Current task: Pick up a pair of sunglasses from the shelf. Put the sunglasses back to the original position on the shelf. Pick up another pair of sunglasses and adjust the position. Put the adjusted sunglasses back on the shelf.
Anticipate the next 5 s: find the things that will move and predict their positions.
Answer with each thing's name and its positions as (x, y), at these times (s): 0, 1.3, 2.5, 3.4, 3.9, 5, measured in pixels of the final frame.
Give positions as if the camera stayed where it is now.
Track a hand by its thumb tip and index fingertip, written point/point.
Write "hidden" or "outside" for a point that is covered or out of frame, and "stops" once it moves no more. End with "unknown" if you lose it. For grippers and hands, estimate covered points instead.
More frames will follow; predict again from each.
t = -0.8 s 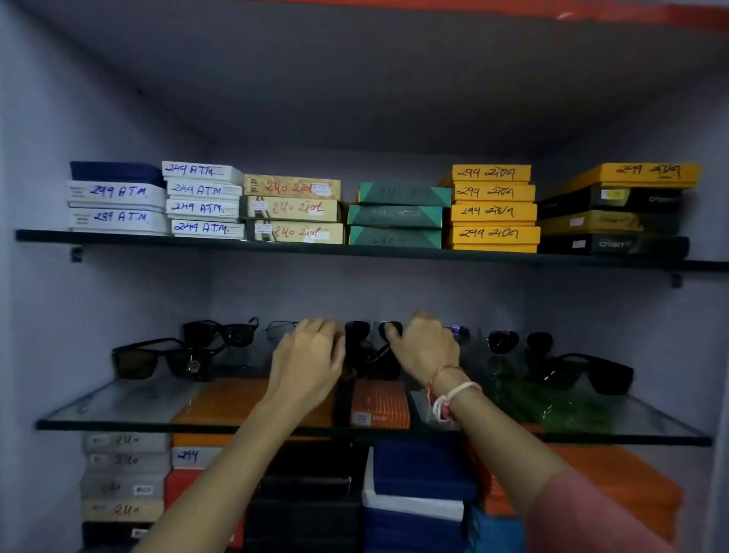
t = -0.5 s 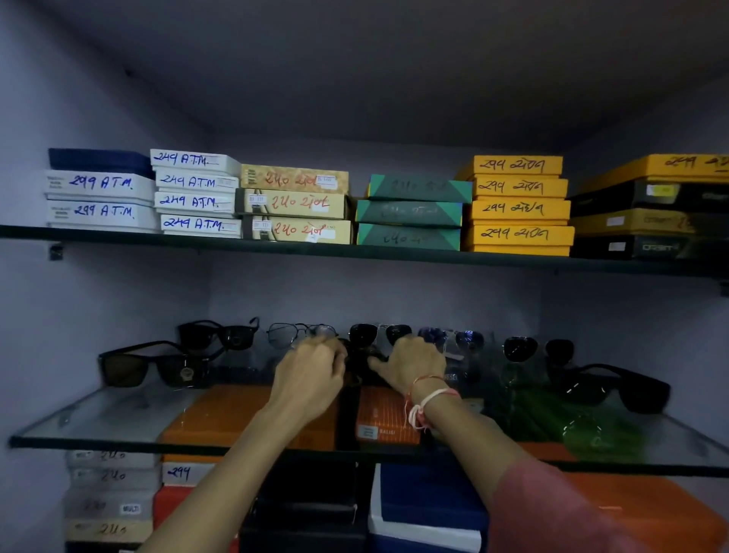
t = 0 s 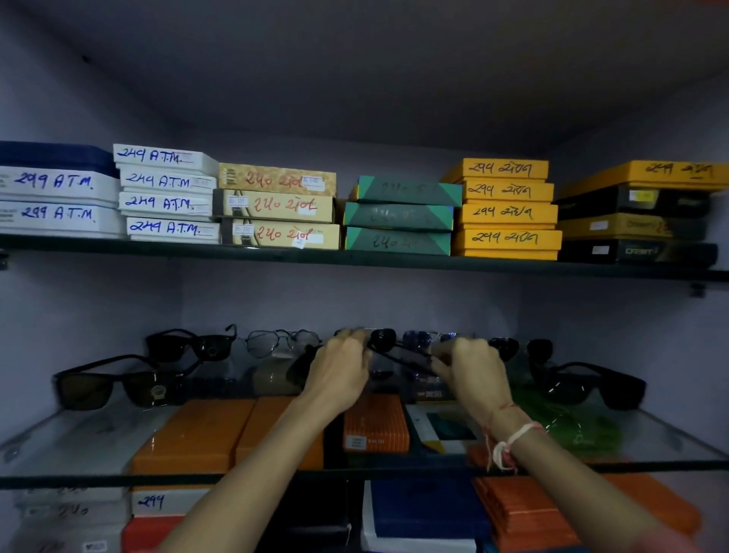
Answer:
black sunglasses: (403, 360) (488, 384) stops
dark rectangular sunglasses: hidden (349, 371) (335, 369) (359, 365) (372, 360) (377, 381)
left hand: (368, 344)/(367, 325) (441, 359)/(421, 362) (339, 373)/(329, 370) (337, 365)/(332, 360) (356, 352)/(341, 355) (330, 345)/(297, 350)
right hand: (435, 358)/(439, 355) (516, 357)/(539, 361) (340, 376)/(360, 384) (382, 344)/(388, 351) (401, 327)/(405, 330) (406, 356)/(420, 349)

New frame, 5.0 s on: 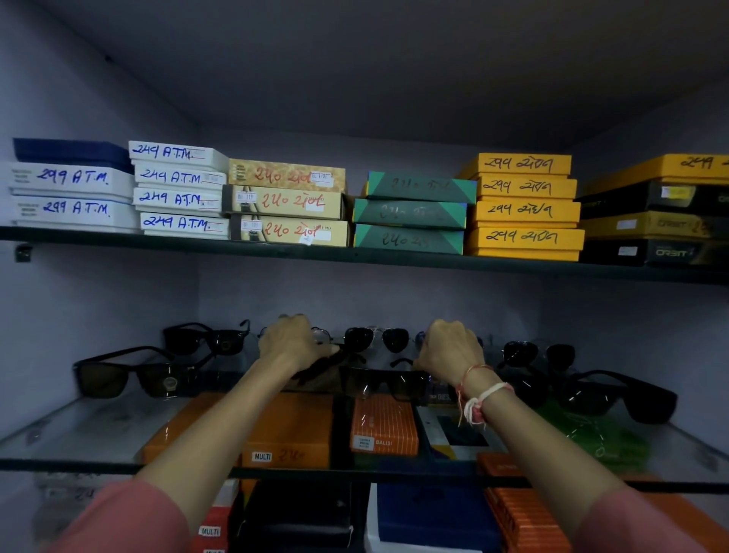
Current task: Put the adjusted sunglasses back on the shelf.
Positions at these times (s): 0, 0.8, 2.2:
dark sunglasses with brownish lenses: (318, 367) (306, 350) (275, 376)
left hand: (339, 344)/(306, 347) (280, 348)/(276, 341) (240, 349)/(225, 349)
right hand: (416, 357)/(431, 351) (340, 332)/(346, 334) (318, 346)/(328, 346)

